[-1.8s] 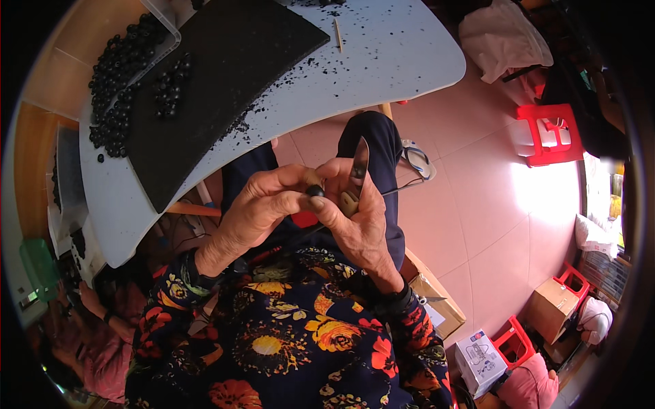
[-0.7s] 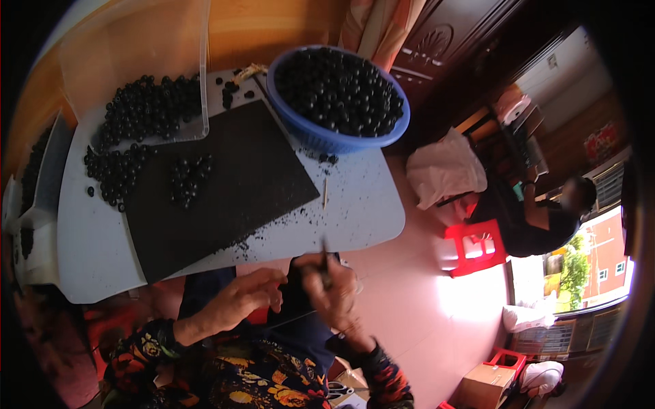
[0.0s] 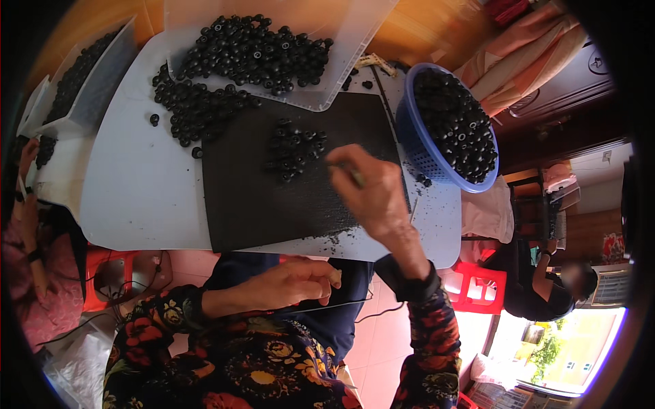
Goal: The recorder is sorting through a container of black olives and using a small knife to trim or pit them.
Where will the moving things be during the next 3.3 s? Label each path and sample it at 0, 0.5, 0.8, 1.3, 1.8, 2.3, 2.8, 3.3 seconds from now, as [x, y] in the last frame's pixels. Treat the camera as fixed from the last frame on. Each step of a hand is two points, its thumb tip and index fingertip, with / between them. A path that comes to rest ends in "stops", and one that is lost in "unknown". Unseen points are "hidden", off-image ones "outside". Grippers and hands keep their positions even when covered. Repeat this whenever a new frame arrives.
small knife: [350, 171] [329, 178] [360, 246] [385, 308] [395, 304] [376, 313] [373, 314] [380, 310]
black olive: hidden [328, 189] [349, 251] [371, 300] [380, 301] [383, 304] [381, 307] [384, 313]
left hand: [323, 293]/[337, 289] [319, 282]/[330, 278] [331, 249]/[338, 256] [362, 301]/[372, 295] [379, 307]/[382, 299] [379, 309]/[386, 295] [379, 311]/[384, 300] [382, 316]/[385, 311]
right hand: [338, 171]/[339, 161] [327, 195]/[336, 182] [342, 262]/[349, 244] [372, 310]/[377, 291] [386, 304]/[378, 301] [372, 312]/[382, 314] [366, 314]/[378, 315] [378, 311]/[380, 311]

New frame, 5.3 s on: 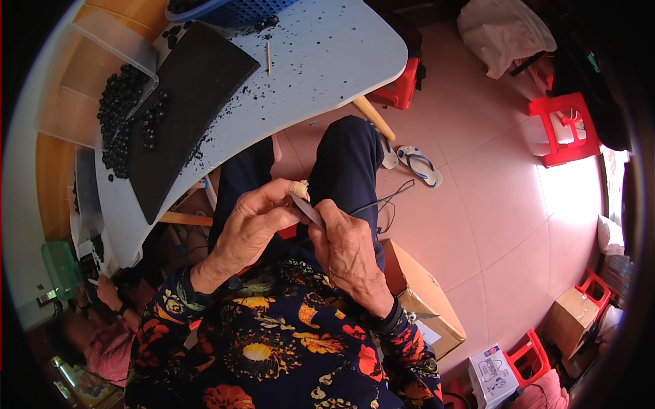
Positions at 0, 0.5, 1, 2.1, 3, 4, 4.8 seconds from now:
small knife: [316, 218] [311, 215] [311, 199] [279, 203] [290, 186] [174, 67] [194, 184]
black olive: [301, 203] [295, 201] [283, 209] [259, 200] [255, 195] hidden hidden
left hand: [294, 209]/[307, 197] [285, 206]/[300, 196] [277, 217]/[287, 201] [252, 207]/[263, 196] [236, 199]/[261, 188] [195, 195]/[210, 188] [199, 185]/[211, 178]
right hand: [307, 229]/[321, 219] [304, 223]/[316, 219] [290, 204]/[288, 215] [278, 214]/[287, 213] [264, 197]/[259, 184] [165, 76]/[165, 71] [200, 194]/[189, 174]

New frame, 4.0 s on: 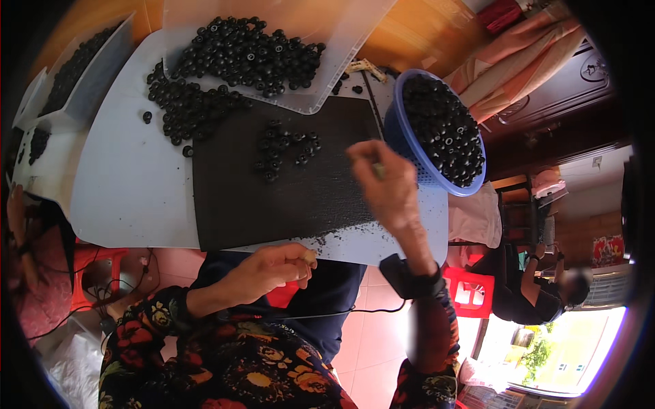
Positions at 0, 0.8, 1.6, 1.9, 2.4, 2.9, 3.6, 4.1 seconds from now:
small knife: [377, 167] [330, 274] [351, 309] [334, 306] [333, 306] [348, 292] [331, 304] [339, 292]
left hand: [301, 270]/[311, 270] [316, 268]/[321, 266] [340, 301]/[348, 292] [338, 300]/[345, 291] [336, 302]/[342, 292] [338, 309]/[348, 305] [333, 299]/[343, 292] [338, 312]/[345, 308]
right hand: [360, 157]/[358, 147] [326, 282]/[335, 267] [345, 304]/[344, 305] [328, 308]/[339, 310] [325, 308]/[338, 309] [341, 297]/[344, 300] [323, 309]/[337, 308] [336, 298]/[336, 303]

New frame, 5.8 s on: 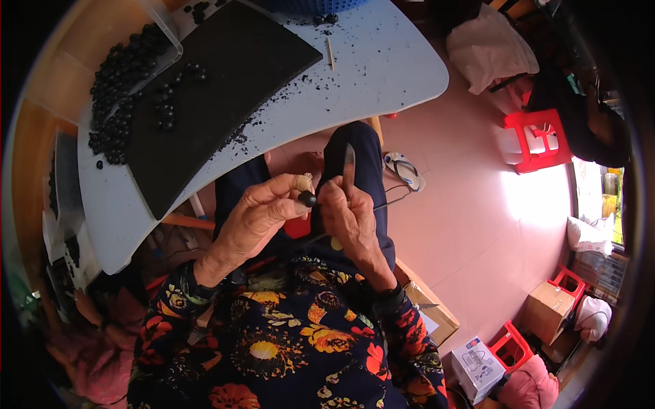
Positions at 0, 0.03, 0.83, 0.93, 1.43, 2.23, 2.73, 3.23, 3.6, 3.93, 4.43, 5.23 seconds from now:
small knife: [347, 184] [352, 183] outside outside [211, 47] [297, 164] [355, 183] [342, 184] [341, 177] [344, 177] [311, 192] [336, 181]
black olive: [202, 78] [202, 78] [202, 78] [202, 78] [202, 78] [267, 160] [307, 175] [308, 171] [306, 177] [303, 174] [295, 178] [305, 214]
left hand: [299, 205]/[312, 190] [299, 204]/[313, 189] [256, 193]/[277, 190] [254, 191]/[275, 188] [235, 188]/[250, 180] [241, 161]/[261, 146] [298, 183]/[312, 170] [299, 181]/[308, 162] [299, 188]/[307, 169] [294, 185]/[299, 172] [286, 182]/[300, 172] [293, 217]/[311, 211]
right hand: [330, 188]/[321, 200] [333, 187]/[325, 197] outside outside [196, 58]/[207, 46] [263, 172]/[269, 147] [326, 178]/[319, 179] [313, 183]/[307, 185] [313, 176]/[311, 179] [322, 172]/[312, 182] [308, 196]/[315, 196] [337, 190]/[344, 195]

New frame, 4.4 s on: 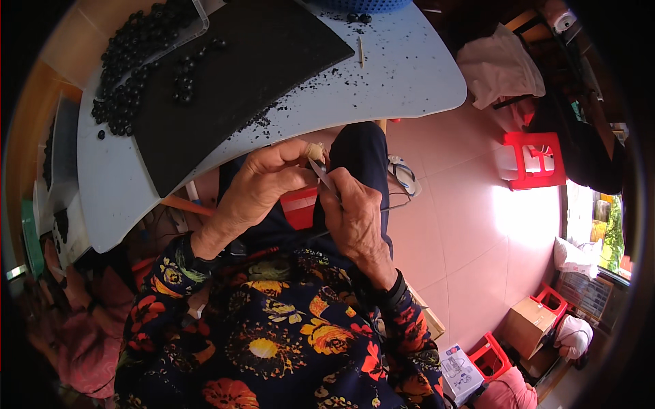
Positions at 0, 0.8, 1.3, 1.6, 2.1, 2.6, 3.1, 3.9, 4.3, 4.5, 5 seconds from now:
small knife: [329, 184] [347, 176] [339, 196] [330, 202] [331, 197] [357, 197] [345, 198] [362, 191] [347, 187] [338, 187] [326, 199]
black olive: [317, 168] [323, 205] [316, 181] [318, 185] [324, 185] [325, 182] [328, 188] [327, 167] [321, 166] [319, 172] [314, 157]
left hand: [309, 170]/[324, 162] [312, 206]/[328, 202] [306, 189]/[323, 177] [305, 187]/[325, 178] [310, 191]/[329, 180] [313, 187]/[333, 180] [316, 194]/[334, 184] [322, 178]/[336, 168] [315, 171]/[330, 163] [312, 175]/[327, 171] [307, 166]/[324, 157]
right hand: [325, 188]/[333, 189] [348, 185]/[353, 191] [331, 199]/[339, 199] [328, 206]/[333, 200] [333, 201]/[340, 200] [330, 206]/[337, 204] [322, 206]/[333, 198] [337, 191]/[336, 195] [326, 189]/[320, 189] [320, 192]/[316, 189] [307, 210]/[312, 201]

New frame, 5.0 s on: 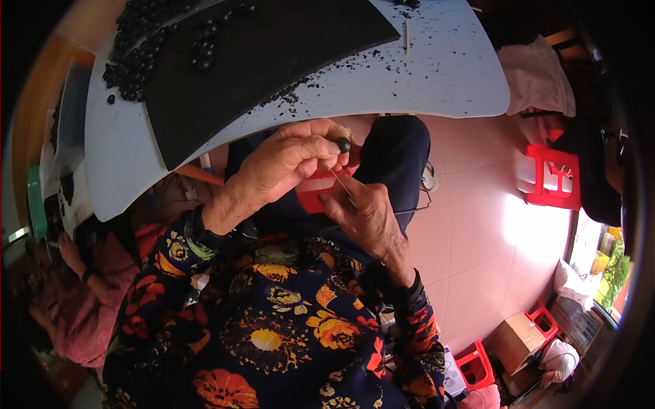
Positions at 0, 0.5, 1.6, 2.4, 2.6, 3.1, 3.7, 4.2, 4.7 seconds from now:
small knife: [346, 190] [367, 193] [388, 177] [377, 140] [470, 1] hidden [279, 10] [332, 92] [388, 148]
black olive: [341, 145] [340, 173] [347, 166] [331, 141] hidden hidden hidden hidden hidden
black olive: hidden hidden hidden hidden hidden [240, 8] [262, 19] [290, 95] [321, 150]
left hand: [332, 155]/[352, 147] [325, 178]/[350, 172] [335, 177]/[353, 164] [319, 157]/[337, 136] [292, 143]/[305, 137] [277, 137]/[290, 134] [266, 140]/[285, 137] [272, 108]/[294, 101] [314, 159]/[334, 141]
right hand: [325, 200]/[331, 191] [337, 197]/[337, 194] [346, 182]/[349, 177] [336, 144]/[339, 139] outside unknown

